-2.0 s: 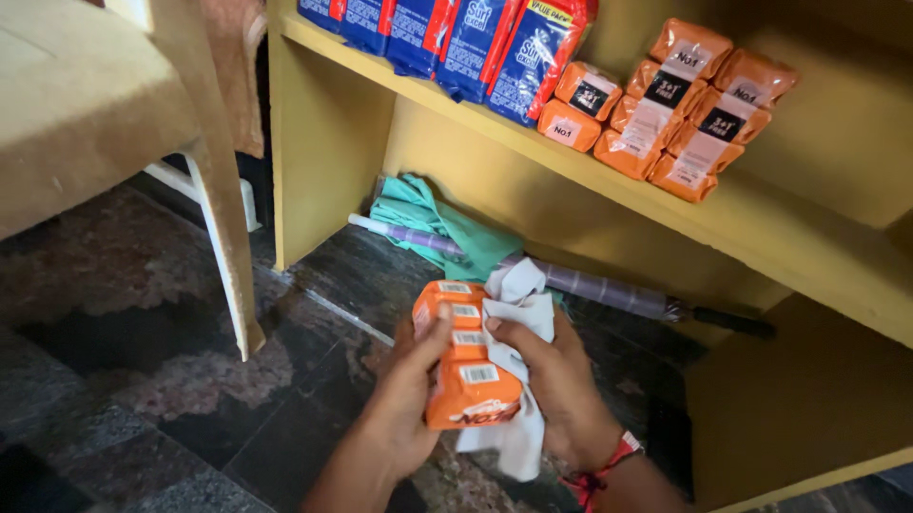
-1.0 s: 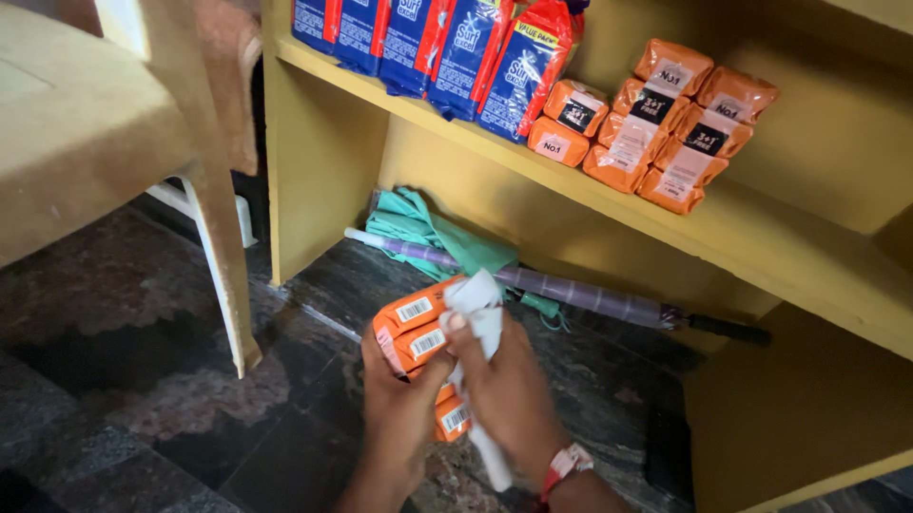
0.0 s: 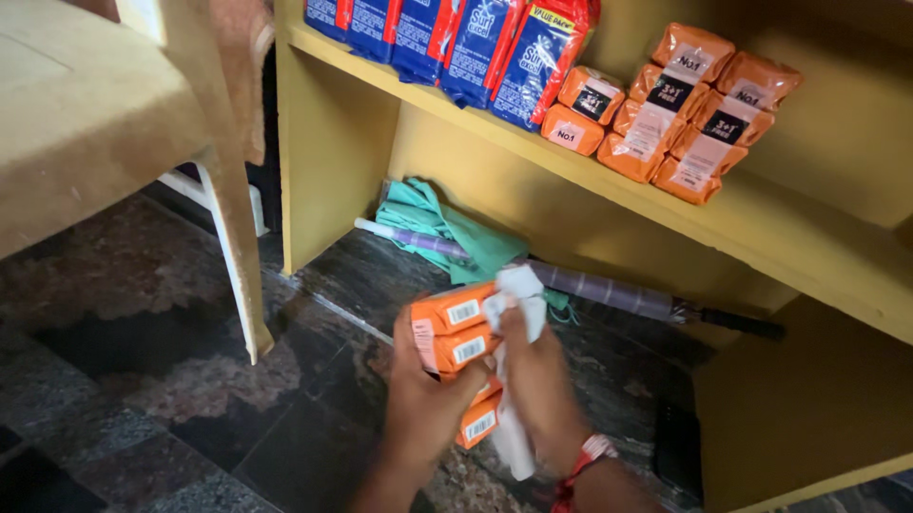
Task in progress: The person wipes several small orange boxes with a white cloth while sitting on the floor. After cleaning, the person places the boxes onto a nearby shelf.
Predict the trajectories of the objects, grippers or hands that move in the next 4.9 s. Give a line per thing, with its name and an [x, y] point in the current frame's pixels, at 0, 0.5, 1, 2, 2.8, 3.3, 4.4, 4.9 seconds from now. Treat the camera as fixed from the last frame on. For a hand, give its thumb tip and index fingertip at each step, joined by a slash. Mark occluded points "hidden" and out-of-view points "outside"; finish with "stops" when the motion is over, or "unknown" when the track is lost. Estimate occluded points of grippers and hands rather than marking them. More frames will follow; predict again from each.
orange soap multipack: [459, 356] [465, 364] [463, 351] [417, 343] [397, 369] [422, 398] [401, 347] [428, 316]
white cloth: [515, 328] [521, 328] [498, 313] [493, 344] [460, 354] [460, 351] [465, 428] [464, 409]
left hand: [486, 359]/[449, 302] [501, 365]/[485, 330] [491, 377]/[451, 310] [360, 305]/[433, 291] [344, 329]/[403, 302] [372, 340]/[428, 320] [332, 316]/[385, 297] [341, 295]/[414, 278]
right hand: [513, 309]/[493, 320] [510, 312]/[501, 305] [490, 308]/[500, 301] [453, 372]/[465, 315] [442, 326]/[429, 320] [453, 318]/[425, 324] [443, 430]/[477, 315] [456, 391]/[481, 321]

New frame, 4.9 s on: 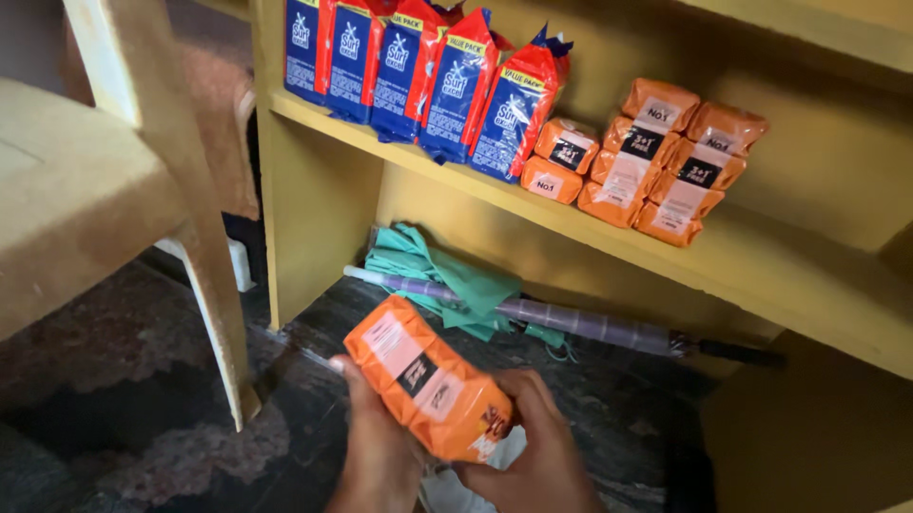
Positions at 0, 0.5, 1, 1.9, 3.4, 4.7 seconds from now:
orange soap multipack: [427, 379] [496, 383] [811, 244] [779, 203] [769, 194] [737, 200]
white cloth: [468, 477] [502, 448] [528, 425] stops
left hand: [338, 364]/[411, 339] [442, 381]/[450, 362] [458, 386]/[469, 350] [484, 415]/[471, 387] [674, 233]/[749, 92] [735, 178]/[740, 124]
right hand: [459, 459]/[480, 382] [560, 358]/[518, 342] [747, 292]/outside [718, 220]/[804, 202] [727, 249]/[746, 177] [741, 235]/[746, 181]

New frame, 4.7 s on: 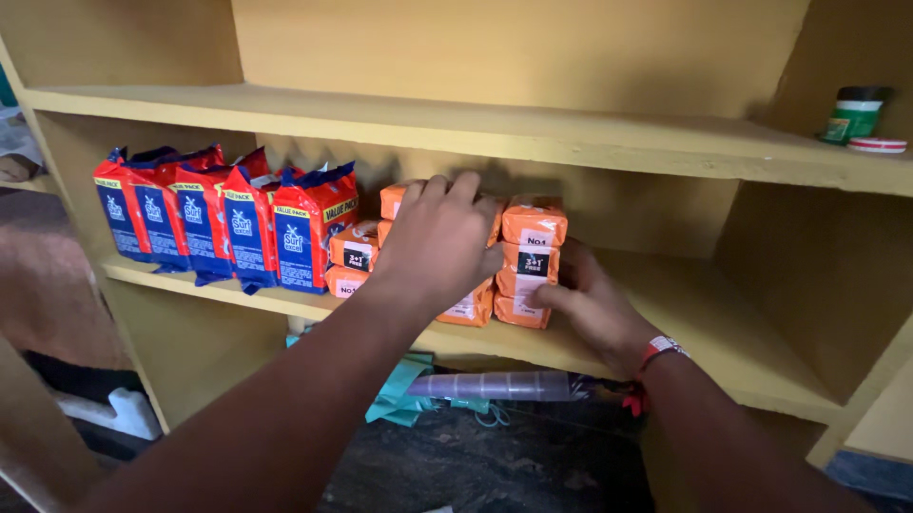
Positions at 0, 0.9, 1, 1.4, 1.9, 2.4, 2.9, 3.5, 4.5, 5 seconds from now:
orange soap multipack: [531, 262] [532, 264] [537, 264] [522, 260] [534, 261] [536, 263] [531, 260] [534, 259] [534, 255] [550, 262]
left hand: [495, 255]/[488, 209] [493, 313]/[470, 226] [488, 309]/[439, 223] [471, 301]/[416, 224] [452, 297]/[413, 219] [455, 300]/[389, 211] [458, 303]/[386, 215] [437, 292]/[384, 240] [403, 356]/[368, 291] [261, 348]/[234, 266]
right hand: [533, 295]/[542, 241] [536, 268]/[541, 252] [550, 251]/[548, 251] [495, 299]/[542, 248] [489, 324]/[524, 256] [518, 307]/[535, 248] [504, 311]/[513, 291] [550, 245]/[548, 247] [499, 301]/[575, 200] [374, 298]/[430, 203]

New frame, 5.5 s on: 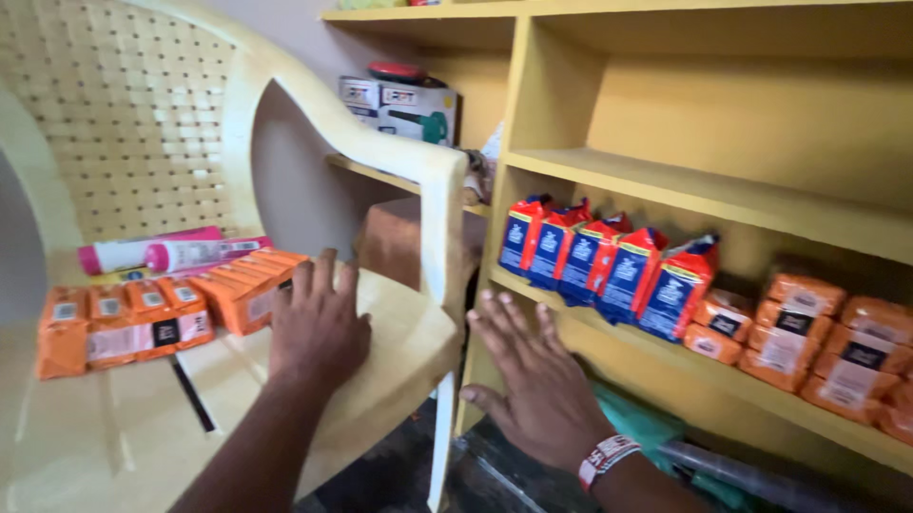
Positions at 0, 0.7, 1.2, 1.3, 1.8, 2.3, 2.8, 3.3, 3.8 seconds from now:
orange soap multipack: [250, 288] [235, 283] [250, 283] [255, 286] [262, 292] [280, 264] [351, 211] [589, 281] [743, 386]
left hand: [366, 320]/[343, 266] [285, 309]/[198, 253] [289, 309]/[220, 259] [292, 302]/[224, 263] [307, 317]/[245, 282] [305, 256]/[230, 262] [353, 279]/[313, 188] [555, 352]/[534, 258] [686, 384]/[628, 309]
right hand: [464, 386]/[478, 308] [312, 356]/[353, 306] [318, 355]/[353, 310] [319, 356]/[353, 314] [330, 355]/[372, 303] [346, 371]/[369, 320] [453, 315]/[489, 279] [582, 266]/[581, 249] [737, 373]/[740, 328]

